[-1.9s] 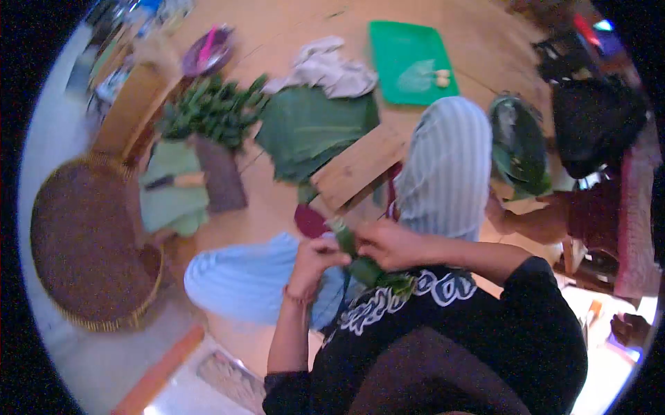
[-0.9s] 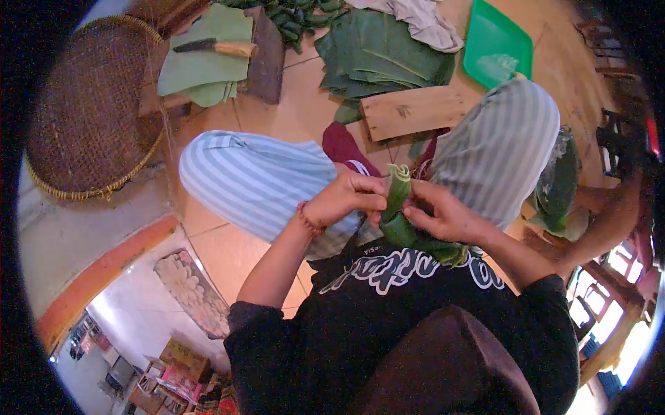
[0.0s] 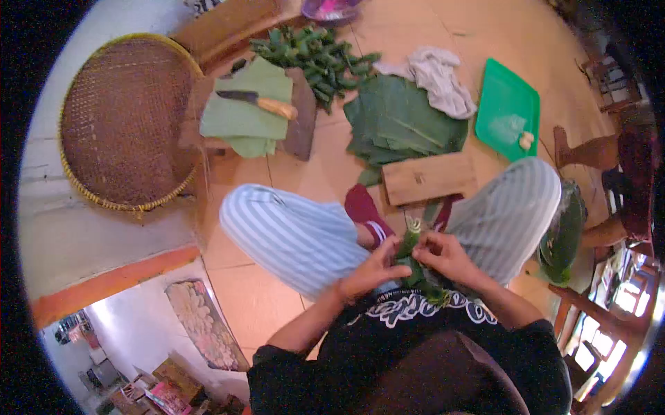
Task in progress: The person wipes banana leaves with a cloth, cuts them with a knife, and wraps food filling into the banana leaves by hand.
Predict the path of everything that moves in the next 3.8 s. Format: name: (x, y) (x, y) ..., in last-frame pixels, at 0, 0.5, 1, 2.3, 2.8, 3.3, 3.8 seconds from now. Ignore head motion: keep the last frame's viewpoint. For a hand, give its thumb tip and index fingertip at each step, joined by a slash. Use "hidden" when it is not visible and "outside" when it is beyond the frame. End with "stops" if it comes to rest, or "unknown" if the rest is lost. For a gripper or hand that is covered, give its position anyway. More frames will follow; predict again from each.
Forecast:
wrapped banana leaf parcel: (414, 265) (295, 49) hidden hidden hidden hidden hidden
left hand: (411, 268)/(410, 242) (294, 39)/(295, 42) outside (253, 80)/(254, 59) outside (412, 133)/(413, 117) (413, 144)/(412, 122)
right hand: (416, 254)/(413, 246) (449, 209)/(450, 207) (448, 212)/(447, 207) (445, 221)/(443, 215) (454, 133)/(455, 134) (432, 73)/(443, 64) (428, 80)/(420, 68)

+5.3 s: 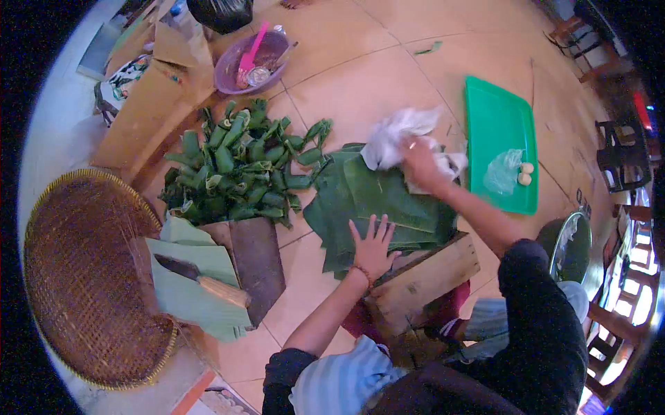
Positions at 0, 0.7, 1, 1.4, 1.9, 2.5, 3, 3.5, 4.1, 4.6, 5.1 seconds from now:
white cloth: (407, 143) (420, 150) (442, 153) (491, 158) (400, 174) (378, 148) (420, 145) (409, 167) (425, 210) stops
large banana leaf sheet: (384, 197) (384, 197) (382, 180) (387, 176) (367, 181) (373, 196) (376, 192) (354, 215) (341, 233) stops
pale cut banana leaf sheets: (193, 290) (193, 290) (193, 290) (193, 290) (193, 290) (193, 290) (193, 290) (193, 290) (193, 290) (172, 292) (163, 260)
fan-shaped banana leaf piece: hidden hidden hidden hidden hidden hidden hidden hidden hidden (204, 340) (188, 315)
left hand: (398, 251)/(392, 222) (400, 248)/(392, 221) (409, 226)/(412, 206) (411, 219)/(420, 207) (350, 224)/(351, 216) (354, 225)/(357, 222) (354, 225)/(354, 223) (346, 246)/(343, 238) (250, 349)/(246, 339) (188, 351)/(188, 336) (212, 340)/(216, 340)
right hand: (406, 158)/(397, 141) (428, 160)/(417, 140) (446, 148)/(445, 132) (505, 156)/(507, 145) (411, 202)/(399, 176) (388, 163)/(379, 147) (426, 161)/(425, 142) (422, 185)/(422, 164) (219, 320)/(198, 297) (215, 293)/(202, 282) (215, 278)/(209, 257)

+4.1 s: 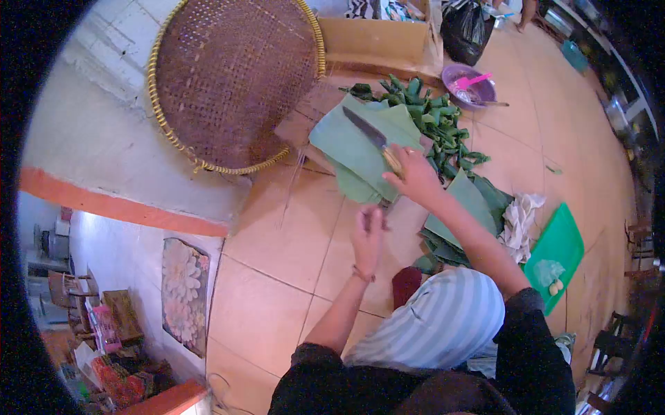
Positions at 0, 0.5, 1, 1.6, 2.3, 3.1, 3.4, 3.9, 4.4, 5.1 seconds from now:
wooden-handled knife: (381, 144) hidden hidden (383, 140) (398, 160) (398, 160) (398, 160) (398, 160) (404, 138) (395, 136)
pale cut banana leaf sheets: (359, 145) (363, 132) (388, 112) (361, 132) (334, 127) (334, 127) (334, 127) (334, 127) (334, 127) (363, 124)
fan-shaped banana leaf piece: hidden (358, 175) (354, 154) (305, 154) (536, 137) (448, 127) (373, 131) (368, 148) (373, 144) hidden
left hand: (380, 214)/(376, 208) (336, 169)/(337, 164) (348, 186)/(343, 191) (279, 196)/(276, 193) (494, 148)/(485, 131) (350, 172)/(350, 175) (341, 160)/(345, 162) (356, 162)/(344, 158) (358, 158)/(341, 151) (334, 157)/(335, 157)
right hand: (387, 176)/(393, 151) (396, 162)/(394, 149) (414, 154)/(417, 143) (384, 176)/(388, 155) (547, 156)/(550, 134) (474, 146)/(472, 137) (393, 130)/(394, 124) (388, 167)/(394, 136) (401, 155)/(413, 135) (398, 158)/(405, 138)

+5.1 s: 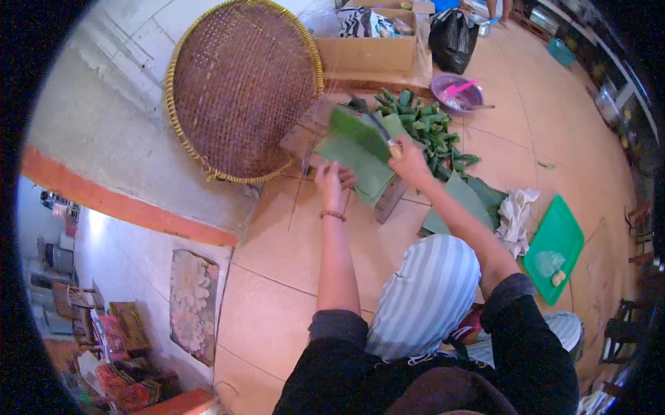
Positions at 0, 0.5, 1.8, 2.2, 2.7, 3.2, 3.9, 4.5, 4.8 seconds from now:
wooden-handled knife: (388, 140) (389, 140) (366, 153) (368, 159) stops
pale cut banana leaf sheets: (359, 133) (364, 132) (348, 147) stops
rectangular banana leaf strip: (355, 166) (353, 165) (307, 185) (317, 160) (507, 174) (521, 225) (515, 237) (516, 228) (502, 226)
clear plastic sheet: (549, 262) (549, 262) (549, 262) (549, 262) (549, 262) (549, 262) (568, 273) (546, 278) (540, 233)
left hand: (335, 163)/(336, 163) (351, 171)/(343, 178) (308, 203)/(307, 193) (326, 189)/(325, 159) (475, 157)/(512, 151) (510, 213)/(524, 214) (506, 226)/(517, 233) (507, 220)/(514, 225) (493, 218)/(502, 220)
right hand: (392, 160)/(397, 142) (390, 160)/(398, 146) (371, 167)/(379, 157) (396, 176)/(396, 160) (533, 234)/(535, 230) (555, 280)/(556, 280) (556, 279)/(559, 273) (548, 271)/(551, 271) (539, 228)/(536, 228)

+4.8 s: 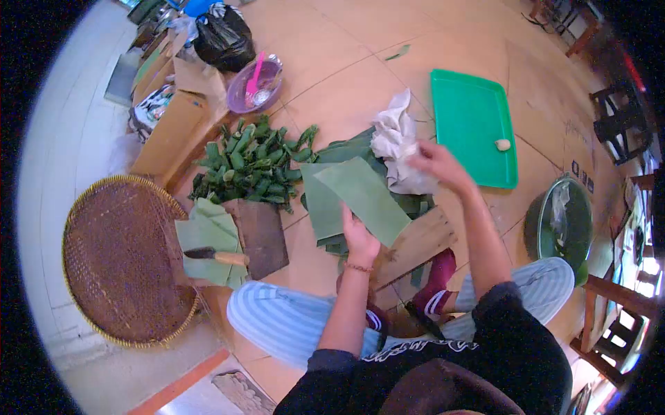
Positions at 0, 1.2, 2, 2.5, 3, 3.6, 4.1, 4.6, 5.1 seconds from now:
large banana leaf sheet: (327, 202) (339, 195) (341, 230) (317, 245) (324, 252) (340, 255) (341, 250) (381, 275) (352, 284)
rectangular banana leaf strip: (363, 200) (300, 238) (331, 234) (341, 229) hidden hidden hidden hidden hidden
clear plastic sheet: (418, 162) (491, 165) stops
pale piece of dough filling: hidden (315, 210) (347, 190) hidden hidden hidden hidden hidden hidden
left hand: (345, 203)/(362, 190) (289, 233)/(294, 223) (317, 228)/(322, 220) (329, 224)/(335, 217) (331, 227)/(341, 221) (335, 232)/(346, 227) (326, 224)/(338, 219) (364, 269)/(361, 235) (348, 282)/(345, 257)
right hand: (410, 161)/(412, 157) (368, 197)/(375, 196) (394, 198)/(387, 170) (330, 270)/(321, 237) (366, 233)/(372, 220) (375, 248)/(382, 223) (385, 242)/(386, 222) (393, 247)/(402, 219) (360, 273)/(363, 243)

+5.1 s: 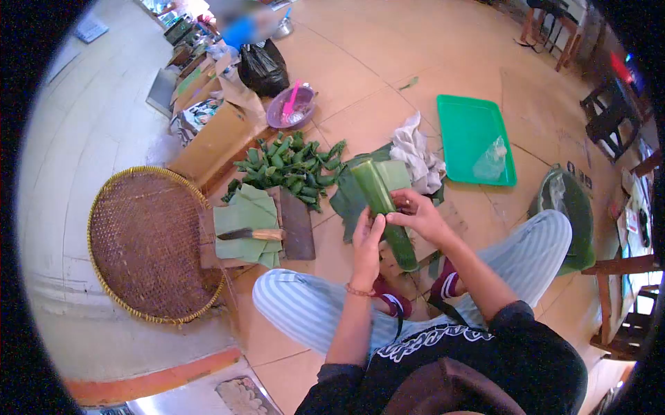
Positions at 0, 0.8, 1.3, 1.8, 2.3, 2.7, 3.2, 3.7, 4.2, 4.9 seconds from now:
large banana leaf sheet: (384, 212) (380, 213) (367, 209) (371, 241) (376, 270) (369, 252) (407, 272) (411, 275) (414, 292) (412, 293)
left hand: (380, 217)/(376, 205) (364, 215)/(367, 208) (369, 216)/(371, 209) (383, 237)/(375, 221) (380, 260)/(372, 238) (385, 246)/(376, 229) (404, 261)/(396, 250) (408, 256)/(405, 249) (409, 279)/(407, 269) (401, 271)/(400, 261)
right hand: (389, 217)/(389, 197) (411, 194)/(417, 183) (383, 235)/(380, 224) (389, 281)/(386, 256) (389, 307)/(386, 296) (389, 291)/(388, 278) (413, 254)/(410, 256) (413, 256)/(412, 254) (422, 270)/(418, 266) (420, 272)/(415, 261)

